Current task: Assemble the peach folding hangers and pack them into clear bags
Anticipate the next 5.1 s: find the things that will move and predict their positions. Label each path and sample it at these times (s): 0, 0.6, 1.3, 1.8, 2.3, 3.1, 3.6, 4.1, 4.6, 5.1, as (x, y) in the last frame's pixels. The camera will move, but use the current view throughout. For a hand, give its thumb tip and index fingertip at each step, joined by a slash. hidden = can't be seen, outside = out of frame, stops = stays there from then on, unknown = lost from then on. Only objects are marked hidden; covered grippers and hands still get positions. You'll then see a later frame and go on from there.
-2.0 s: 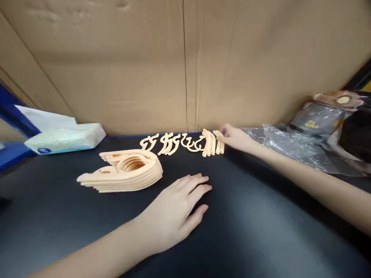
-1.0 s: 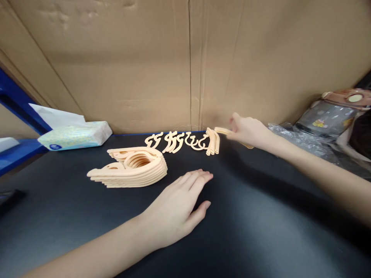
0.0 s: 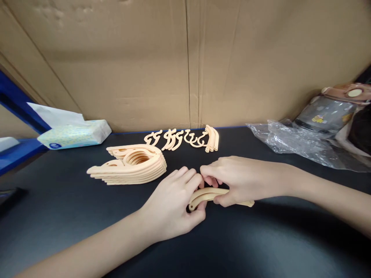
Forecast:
long curved peach hanger arm: (218, 198) (221, 201) (223, 205) (224, 209) stops
long curved peach hanger arm: (217, 192) (219, 194) (220, 197) (221, 200) stops
peach hanger hook: (197, 143) (197, 143) (197, 143) (191, 146) (192, 173) (194, 179) (193, 179) (195, 183) stops
left hand: (201, 200)/(202, 197) (201, 203)/(200, 200) (202, 207)/(202, 201) (215, 203)/(208, 173) (191, 175)/(192, 156) (190, 180)/(198, 167) (196, 178)/(197, 168) (178, 118)/(167, 117) (163, 136)/(146, 142) (157, 136)/(155, 136)
right hand: (220, 199)/(218, 189) (210, 203)/(220, 189) (205, 148)/(202, 149) (195, 150)/(198, 154) (198, 188)/(202, 187) (201, 181)/(200, 186) (202, 175)/(202, 179) stops

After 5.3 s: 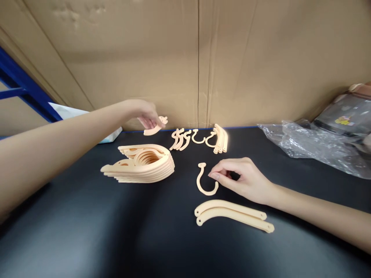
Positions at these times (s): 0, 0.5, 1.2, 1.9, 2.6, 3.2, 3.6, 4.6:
pair of short peach hanger end pieces: (157, 127) (221, 174) (223, 173) (229, 176) (237, 170) stops
left hand: (168, 128)/(161, 128) (231, 174)/(220, 170) (212, 179)/(216, 176) (211, 184)/(218, 182) (221, 196)/(223, 175) (220, 197)/(222, 173) (221, 197)/(222, 173) (205, 181)/(191, 191)
right hand: (213, 176)/(213, 182) (228, 154)/(219, 152) (233, 168)/(228, 167) (234, 172)/(230, 174) (241, 165)/(240, 166) (241, 164)/(239, 165) stops

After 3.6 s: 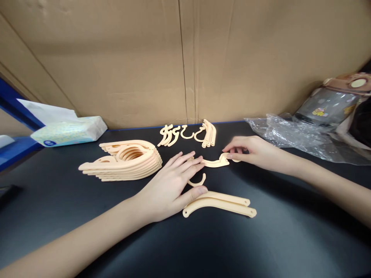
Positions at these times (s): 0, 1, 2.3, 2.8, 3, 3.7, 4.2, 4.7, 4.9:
peach hanger hook: (192, 181) (192, 181) (192, 181) (192, 181) (188, 174) (188, 170) (195, 172) stops
pair of short peach hanger end pieces: (220, 161) (219, 161) (220, 162) (220, 162) (212, 164) stops
left hand: (205, 189)/(207, 165) (191, 175)/(176, 185) (187, 175)/(178, 183) (187, 175)/(178, 183) (186, 174)/(179, 177) (183, 172)/(178, 179) (193, 173)/(187, 179) (195, 171)/(188, 176) (194, 170)/(190, 172)
right hand: (224, 156)/(224, 155) (226, 154)/(224, 155) (228, 157)/(227, 159) (228, 156)/(227, 158) (229, 150)/(229, 153) (228, 150)/(225, 152) (221, 168)/(204, 162) (218, 173)/(211, 169) (214, 183)/(217, 177)

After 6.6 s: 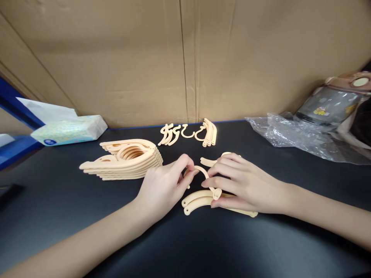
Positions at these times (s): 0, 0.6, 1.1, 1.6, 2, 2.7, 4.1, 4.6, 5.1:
long curved peach hanger arm: (220, 204) (224, 194) (225, 193) (224, 196) (184, 230) (207, 195) (186, 189) (187, 185) (186, 183)
long curved peach hanger arm: (212, 195) (216, 183) (221, 184) (222, 183) (225, 185) (225, 185) (226, 204) stops
peach hanger hook: (201, 170) (207, 162) (208, 160) (206, 152) (213, 152) (217, 146) (223, 151) (220, 154) (220, 156)
left hand: (195, 169)/(190, 173) (199, 179)/(204, 179) (203, 187)/(208, 185) (203, 187)/(204, 186) (209, 200)/(198, 197) (199, 199)/(211, 186) (202, 192)/(204, 192) (203, 189)/(203, 192) (204, 186)/(203, 188)
right hand: (210, 204)/(207, 187) (213, 189)/(211, 179) (214, 182)/(215, 175) (215, 173)/(216, 168) (216, 178)/(218, 175) (215, 167)/(217, 171) (217, 171)/(220, 161) (217, 170)/(208, 151) (218, 176)/(207, 153)

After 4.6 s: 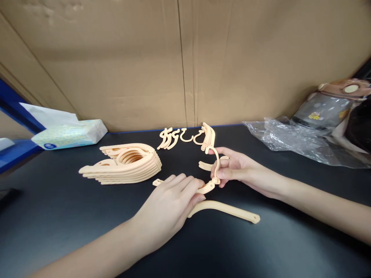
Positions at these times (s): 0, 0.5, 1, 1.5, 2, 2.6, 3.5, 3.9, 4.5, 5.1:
left hand: (202, 193)/(201, 196) (202, 190)/(201, 192) (202, 190)/(200, 193) (201, 190)/(201, 190) (200, 190)/(199, 188) (201, 188)/(200, 184) stops
right hand: (215, 174)/(206, 155) (216, 180)/(205, 157) (216, 177)/(207, 159) (214, 177)/(213, 159) (214, 176)/(216, 160) (212, 173)/(219, 159) (212, 175)/(211, 150) (214, 168)/(211, 150) (214, 171)/(211, 151) (214, 174)/(208, 153)

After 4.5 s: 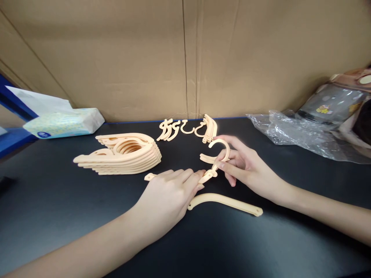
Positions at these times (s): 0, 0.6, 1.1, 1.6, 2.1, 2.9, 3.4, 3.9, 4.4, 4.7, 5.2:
long curved peach hanger arm: (180, 183) (180, 184) (178, 190) (180, 204) (173, 206) (169, 201) (169, 205) (169, 212) (170, 210) (171, 207) (175, 207)
long curved peach hanger arm: (225, 201) (225, 201) (225, 201) (225, 201) (228, 211) (229, 186) (230, 181) (231, 182) (231, 186) (229, 190) (229, 192)
peach hanger hook: (226, 150) (225, 150) (222, 152) (214, 159) (204, 154) (198, 155) (204, 158) (203, 158) (204, 158) (205, 154) (207, 158)
left hand: (201, 183)/(201, 178) (203, 183)/(203, 176) (199, 184)/(198, 186) (211, 184)/(208, 188) (208, 180)/(206, 179) (199, 167)/(205, 177) (204, 171)/(211, 179) (206, 182)/(210, 185) (208, 184)/(212, 186) (207, 179)/(211, 182) (209, 177)/(213, 185)
right hand: (216, 163)/(213, 143) (216, 166)/(211, 144) (214, 167)/(208, 144) (210, 175)/(204, 149) (217, 225)/(215, 213) (214, 192)/(224, 193) (213, 189)/(216, 184) (212, 190)/(224, 187) (212, 195)/(221, 192) (213, 193)/(221, 193) (213, 195)/(224, 195)

